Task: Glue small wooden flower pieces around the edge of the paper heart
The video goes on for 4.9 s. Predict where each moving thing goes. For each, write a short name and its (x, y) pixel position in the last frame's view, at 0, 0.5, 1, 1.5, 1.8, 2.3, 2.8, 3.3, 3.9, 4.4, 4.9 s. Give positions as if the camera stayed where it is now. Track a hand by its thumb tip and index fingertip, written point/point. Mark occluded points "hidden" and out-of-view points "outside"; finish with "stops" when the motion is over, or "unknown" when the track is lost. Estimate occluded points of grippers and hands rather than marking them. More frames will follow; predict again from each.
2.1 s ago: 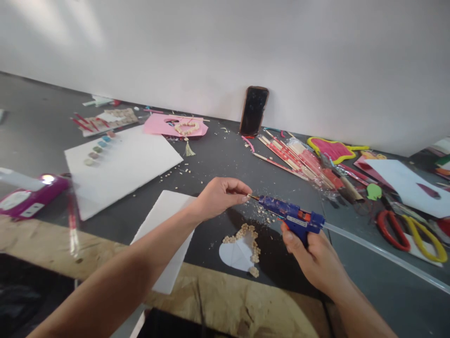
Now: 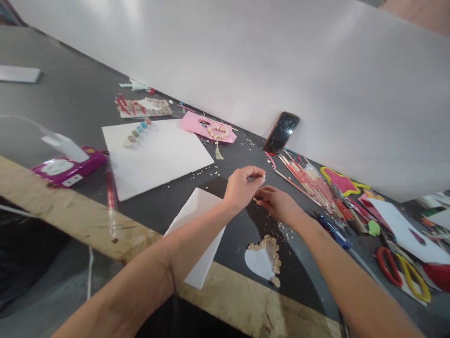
small wooden flower piece: (264, 177) (267, 180) (286, 213) (287, 216) (286, 217) (287, 217) (289, 218) (292, 220) stops
left hand: (263, 178)/(265, 175) (266, 182)/(268, 179) (283, 213)/(289, 212) (283, 217)/(287, 212) (283, 218)/(288, 202) (284, 217)/(289, 202) (287, 217)/(290, 203) (292, 217)/(292, 203) stops
right hand: (260, 201)/(251, 198) (273, 199)/(268, 197) (299, 220)/(294, 215) (294, 222)/(290, 215) (293, 221)/(288, 216) (291, 222)/(287, 217) (294, 223)/(289, 217) (294, 223)/(291, 217) (294, 225)/(292, 217) (293, 226)/(293, 219) (292, 225)/(293, 216)

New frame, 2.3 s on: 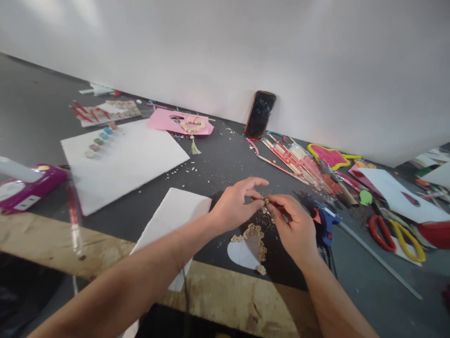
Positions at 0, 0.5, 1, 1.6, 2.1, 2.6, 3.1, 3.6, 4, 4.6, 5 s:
left hand: (262, 201)/(267, 185) (265, 201)/(268, 185) (268, 200)/(269, 186) (270, 201)/(269, 186) (270, 201)/(269, 187) (270, 203)/(269, 188) (270, 201)/(270, 189) (270, 203)/(269, 188) (272, 204)/(270, 187) stops

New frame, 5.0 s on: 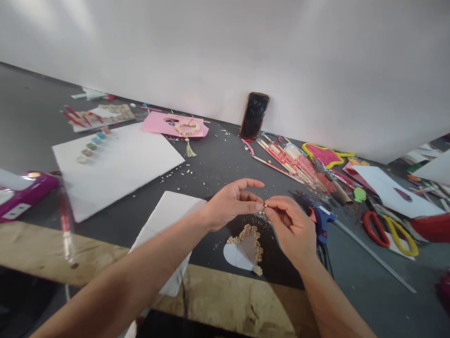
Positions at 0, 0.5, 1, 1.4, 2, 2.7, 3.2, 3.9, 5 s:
blue hot glue gun: (320, 216) (320, 216) (320, 216) (320, 216) (320, 214) (339, 205) (311, 215) stops
tiny wooden petal chip: hidden (271, 204) (284, 230) (293, 248) stops
right hand: (268, 209)/(265, 206) (275, 203)/(272, 201) (307, 237)/(301, 236) (309, 246)/(301, 245) (317, 222)/(329, 239) (325, 221)/(320, 207) (309, 229)/(298, 235) (303, 231)/(297, 240) (303, 230)/(296, 240)

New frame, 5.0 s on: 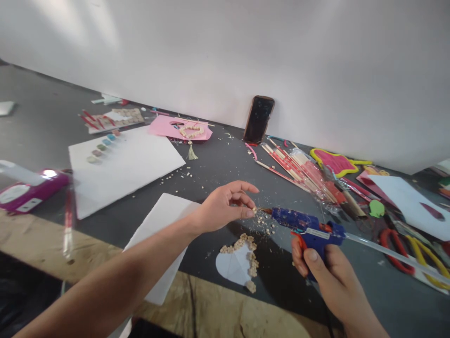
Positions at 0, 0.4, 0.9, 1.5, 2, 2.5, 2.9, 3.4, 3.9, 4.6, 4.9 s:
blue hot glue gun: (309, 230) (341, 219) (330, 232) stops
small wooden flower piece: (255, 209) (254, 207) (257, 220) (261, 229) (262, 230) stops
tiny wooden petal chip: (293, 264) (293, 264) (293, 264) (281, 240) (265, 232) stops
left hand: (254, 213)/(257, 193) (254, 211)/(255, 192) (258, 224)/(261, 203) (261, 235)/(266, 210) (263, 236)/(267, 210) (264, 237)/(268, 212) (264, 240)/(268, 213) (265, 238)/(267, 211) stops
right hand: (303, 246)/(295, 257) (337, 222)/(322, 229) (310, 271)/(301, 264) (288, 244)/(283, 245) (271, 235)/(266, 235) (269, 237)/(267, 234) (272, 236)/(265, 237) (270, 237)/(266, 230) (268, 238)/(266, 233) (268, 239)/(265, 227) (271, 237)/(264, 232)

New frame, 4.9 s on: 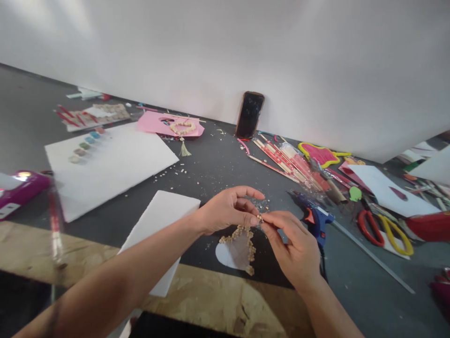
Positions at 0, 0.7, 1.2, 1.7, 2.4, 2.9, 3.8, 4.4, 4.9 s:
tiny wooden petal chip: (262, 221) hidden hidden hidden hidden hidden hidden hidden (273, 217)
right hand: (267, 223)/(261, 218) (264, 226)/(260, 220) (263, 227)/(257, 219) (263, 227)/(260, 221) (265, 226)/(260, 220) (263, 227)/(260, 222) (263, 227)/(261, 220) (266, 224)/(261, 221) (276, 219)/(273, 217)

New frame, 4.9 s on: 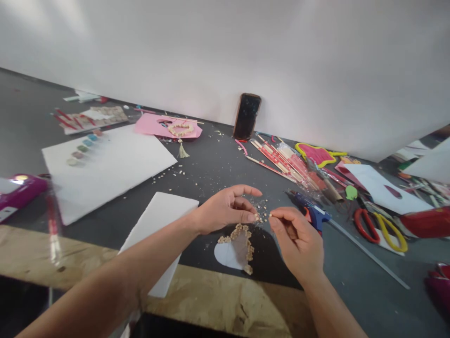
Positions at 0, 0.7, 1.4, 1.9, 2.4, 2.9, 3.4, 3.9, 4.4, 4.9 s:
blue hot glue gun: (314, 212) (314, 212) (314, 213) (334, 202) (323, 202) (301, 215) stops
small wooden flower piece: (257, 217) (254, 210) (254, 209) (253, 208) (253, 205) (253, 206) stops
tiny wooden petal chip: (270, 216) (274, 254) stops
left hand: (258, 219)/(260, 196) (255, 211)/(256, 190) (253, 205)/(253, 186) (253, 203)/(252, 186) (253, 202)/(253, 186) (252, 205)/(252, 188) stops
right hand: (273, 218)/(271, 216) (289, 255)/(283, 257) (309, 222)/(322, 239) (345, 225)/(338, 231) (318, 218)/(310, 215) (306, 226)/(294, 242) (302, 228)/(293, 245) (302, 229)/(294, 244) stops

